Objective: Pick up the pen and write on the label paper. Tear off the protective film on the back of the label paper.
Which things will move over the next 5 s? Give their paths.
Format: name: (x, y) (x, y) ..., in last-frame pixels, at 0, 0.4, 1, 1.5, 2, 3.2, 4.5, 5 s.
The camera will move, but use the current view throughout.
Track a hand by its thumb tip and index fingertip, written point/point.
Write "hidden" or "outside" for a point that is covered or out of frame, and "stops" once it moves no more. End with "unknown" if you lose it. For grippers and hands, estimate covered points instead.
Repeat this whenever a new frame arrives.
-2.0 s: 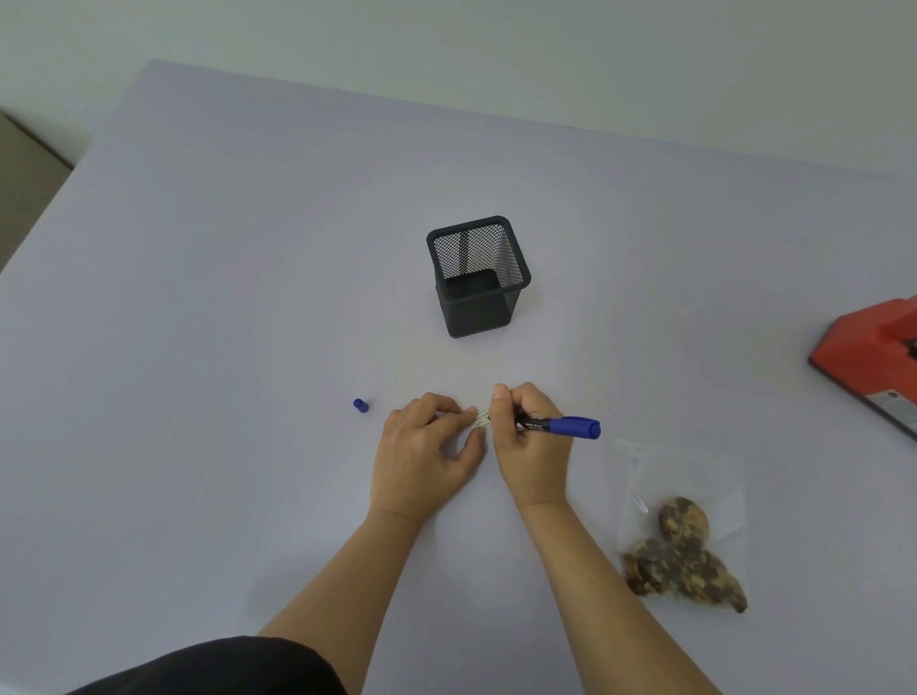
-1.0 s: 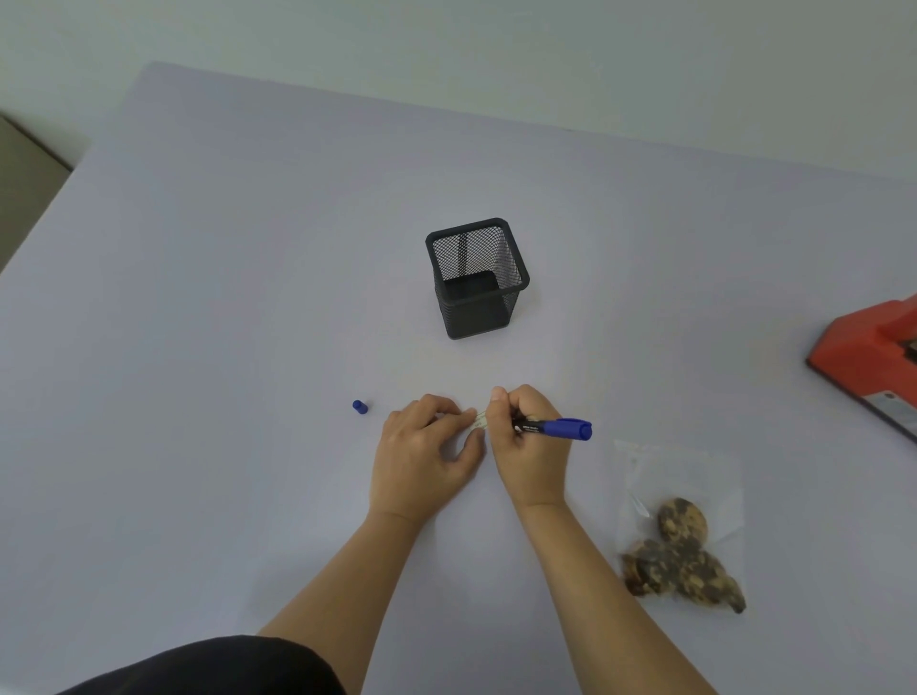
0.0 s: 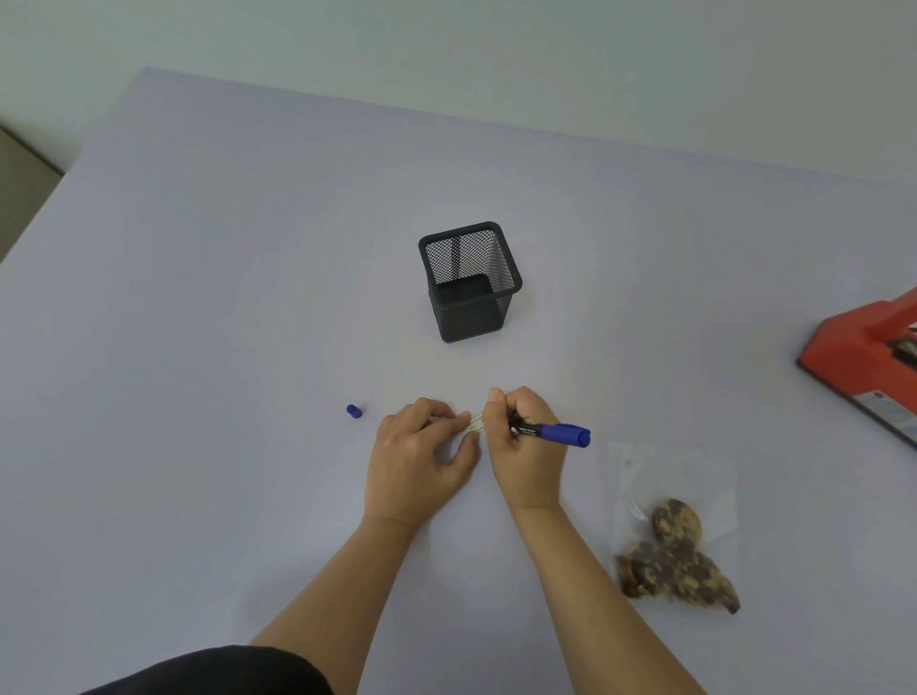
blue marker pen: (542, 431) (538, 431) (587, 431) (700, 454) (595, 452) (569, 322) (469, 280) (469, 280)
small blue pen cap: (354, 411) (354, 411) (354, 411) (381, 414) (410, 417) (473, 342) hidden hidden
printed white label: (476, 426) (476, 426) (476, 426) (476, 426) (476, 426) (476, 426) (485, 432) (485, 443)
left hand: (471, 434)/(467, 422) (472, 434)/(466, 423) (472, 432)/(468, 418) (395, 411)/(377, 377) (401, 430)/(416, 418) (453, 324)/(458, 299) (474, 448)/(469, 430) (470, 446)/(462, 434)
right hand: (497, 393)/(501, 426) (494, 394)/(497, 427) (548, 375)/(535, 406) (667, 408)/(642, 406) (585, 430)/(568, 438) (615, 265)/(619, 268) (500, 439)/(497, 419) (502, 449)/(494, 424)

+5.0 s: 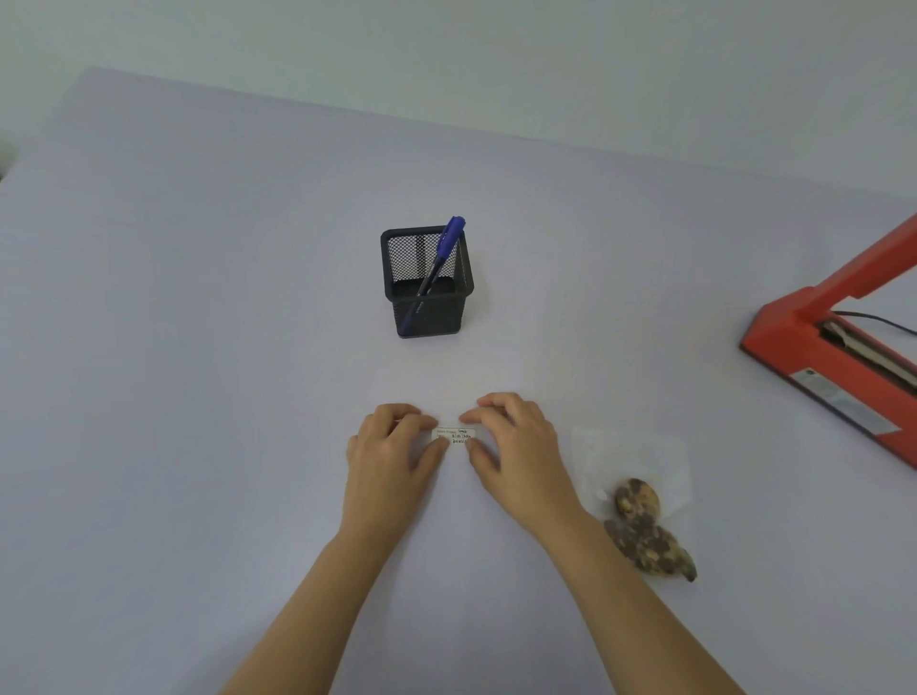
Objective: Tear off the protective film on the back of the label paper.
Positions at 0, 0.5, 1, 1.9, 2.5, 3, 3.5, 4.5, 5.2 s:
printed white label: (453, 434) (446, 440) (437, 437) (474, 453) outside hidden hidden hidden hidden
left hand: (440, 440)/(431, 428) (433, 450)/(428, 426) (415, 444)/(408, 415) (440, 452)/(432, 423) (773, 612)/(766, 529) unknown
right hand: (471, 441)/(463, 417) (452, 442)/(447, 433) (442, 438)/(434, 425) (477, 453)/(470, 439) (847, 604)/(858, 571) unknown

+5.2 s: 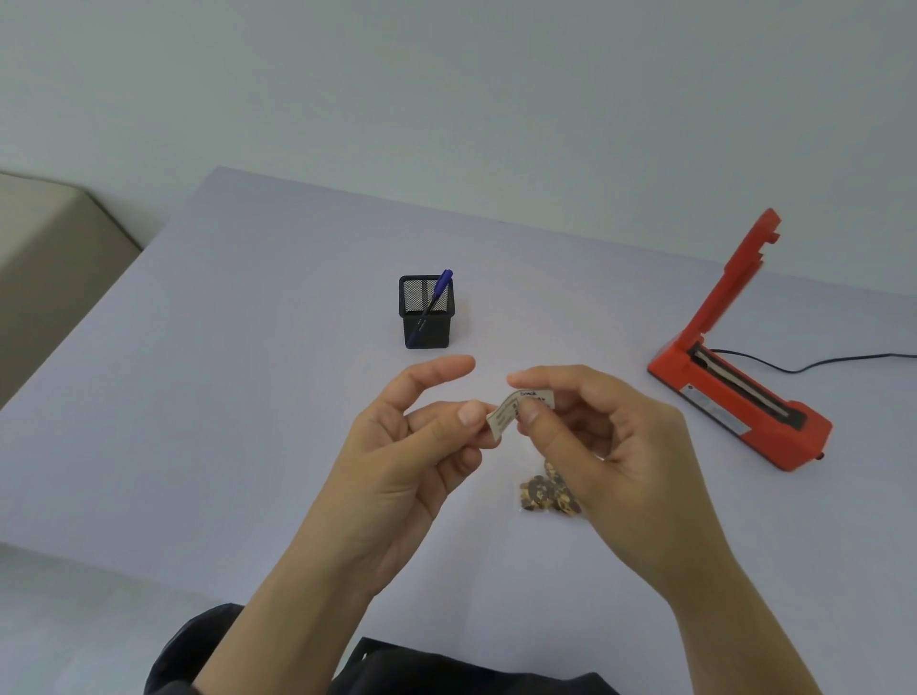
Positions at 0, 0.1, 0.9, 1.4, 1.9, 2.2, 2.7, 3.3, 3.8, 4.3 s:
printed white label: (516, 406) (513, 405) (520, 403) (528, 414) (527, 422) (520, 423) (533, 414) (529, 424) (513, 429) (503, 433)
left hand: (482, 420)/(481, 370) (479, 418)/(479, 368) (478, 415)/(476, 365) (488, 430)/(485, 377) (482, 419)/(429, 400) (492, 417)/(441, 399) (493, 421)/(484, 390) (478, 424)/(490, 423) (461, 425)/(468, 417) (452, 429)/(460, 427)
right hand: (519, 410)/(503, 386) (520, 410)/(499, 385) (528, 409)/(509, 380) (536, 419)/(516, 393) (536, 426)/(519, 398) (530, 427)/(512, 403) (538, 422)/(530, 399) (531, 427)/(520, 411) (530, 425)/(512, 403) (523, 430)/(496, 420)

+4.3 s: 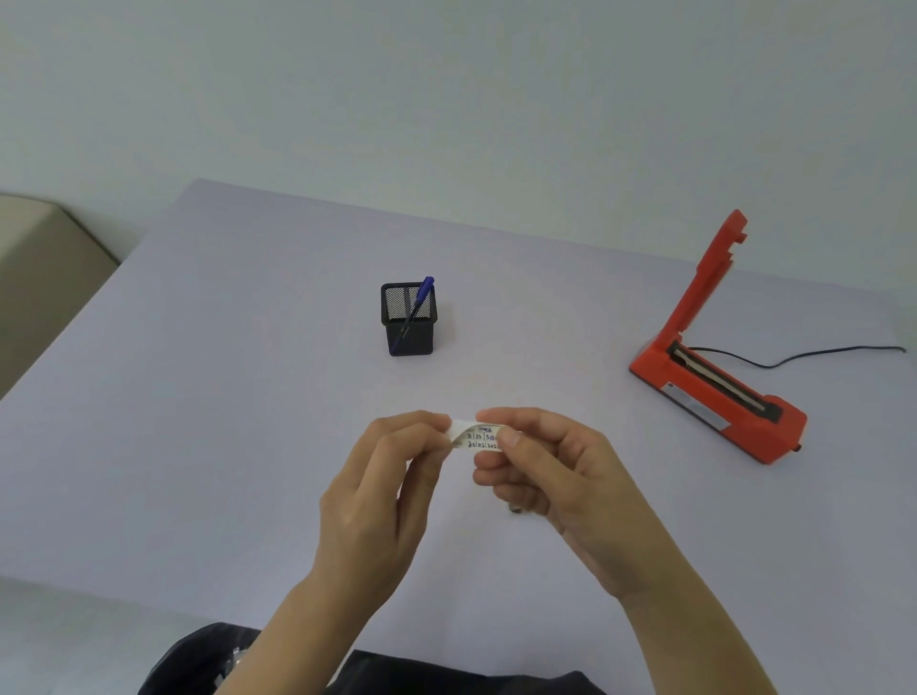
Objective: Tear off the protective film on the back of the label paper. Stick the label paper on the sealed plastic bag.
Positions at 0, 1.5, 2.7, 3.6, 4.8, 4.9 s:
printed white label: (480, 437) (417, 430) (378, 426) (546, 450) stops
white label backing strip: (464, 426) (409, 421) (404, 400) stops
left hand: (429, 435)/(437, 433) (401, 429)/(404, 420) (360, 433)/(363, 434) (527, 447)/(531, 450) stops
right hand: (500, 434)/(472, 425) (436, 419)/(422, 411) (409, 389)/(404, 391) (578, 459)/(589, 447) (557, 445)/(566, 443) (556, 445)/(564, 443)

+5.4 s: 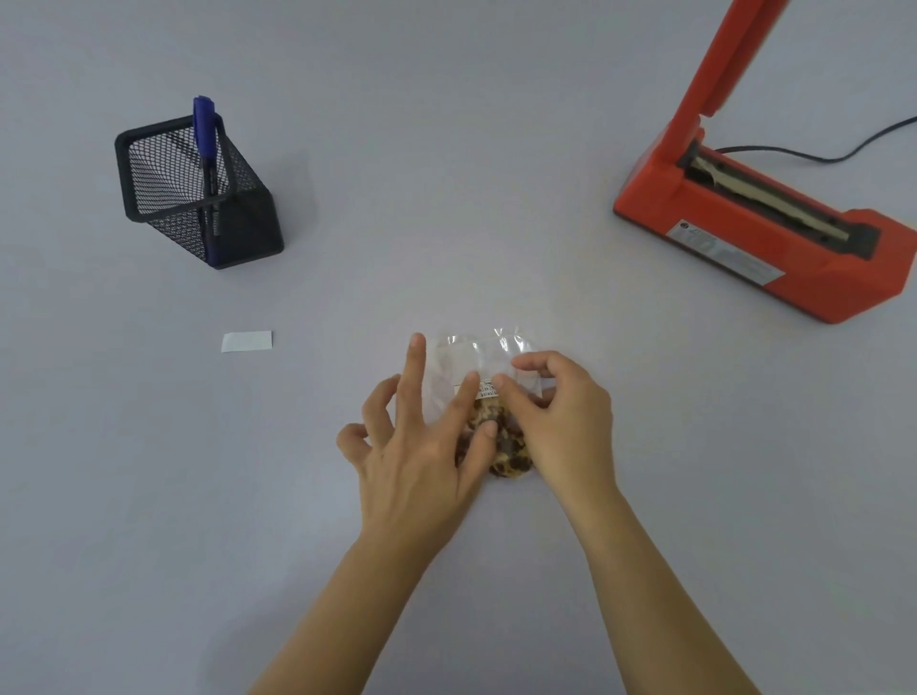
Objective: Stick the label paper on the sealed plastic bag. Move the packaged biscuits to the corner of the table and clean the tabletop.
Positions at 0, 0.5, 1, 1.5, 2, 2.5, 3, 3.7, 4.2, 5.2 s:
printed white label: (486, 388) (477, 393) (480, 394) (489, 391) (486, 396) (488, 393) (483, 391) (477, 307) (450, 28) (453, 19)
clear bag of biscuits: (487, 411) (487, 411) (487, 411) (487, 411) (487, 411) (487, 411) (484, 413) (478, 335) (450, 57) (455, 49)
left hand: (478, 426)/(466, 394) (463, 421)/(432, 372) (469, 445)/(446, 403) (473, 438)/(461, 393) (472, 437)/(452, 384) (474, 437)/(461, 383) (454, 422)/(417, 369) (449, 355)/(397, 311) (428, 69)/(380, 47) (246, 168)/(104, 111)
right hand: (499, 373)/(512, 360) (502, 388)/(514, 370) (499, 445)/(506, 388) (497, 445)/(501, 382) (494, 447)/(504, 374) (494, 446)/(508, 372) (498, 439)/(537, 361) (490, 371)/(526, 307) (466, 98)/(499, 44) (390, 191)/(426, 148)

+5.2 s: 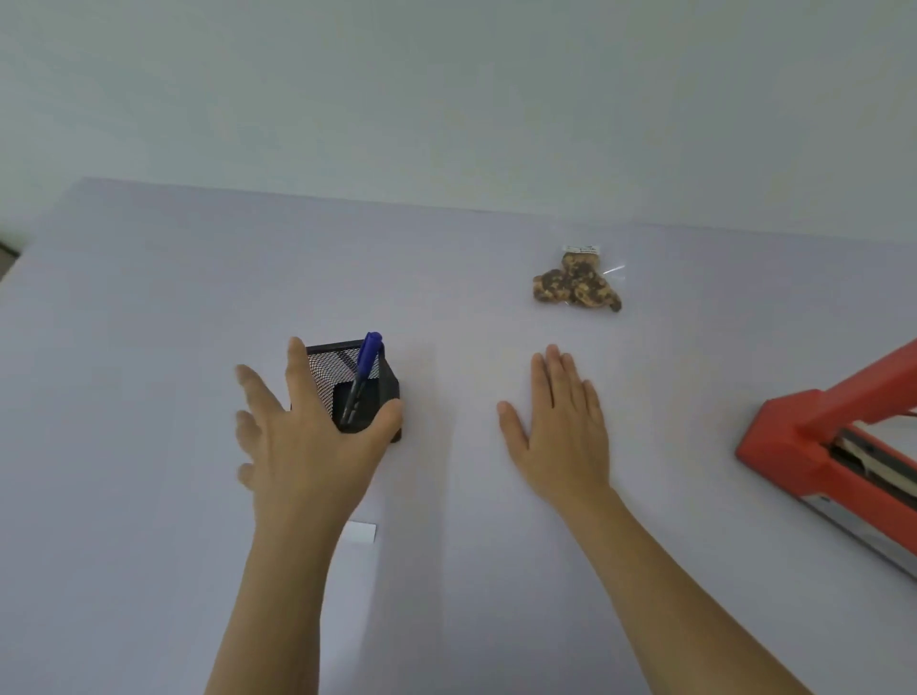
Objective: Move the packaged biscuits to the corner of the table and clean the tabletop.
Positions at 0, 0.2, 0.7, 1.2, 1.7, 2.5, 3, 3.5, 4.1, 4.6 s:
blue marker pen: (357, 384) (389, 339) (506, 178) (496, 191) stops
white label backing strip: (358, 532) (358, 532) (358, 532) (358, 532) (355, 526) outside outside outside outside hidden
black mesh pen holder: (357, 387) (385, 347) (495, 199) (487, 202) stops
left hand: (397, 399)/(296, 339) (420, 350)/(335, 294) (534, 188)/(481, 161) (419, 376)/(426, 343) (345, 529)/(344, 506) outside outside outside outside outside
right hand: (509, 402)/(544, 357) (508, 403)/(543, 354) (507, 400)/(545, 347) (515, 395)/(551, 348) (449, 525)/(470, 477) outside outside outside outside outside

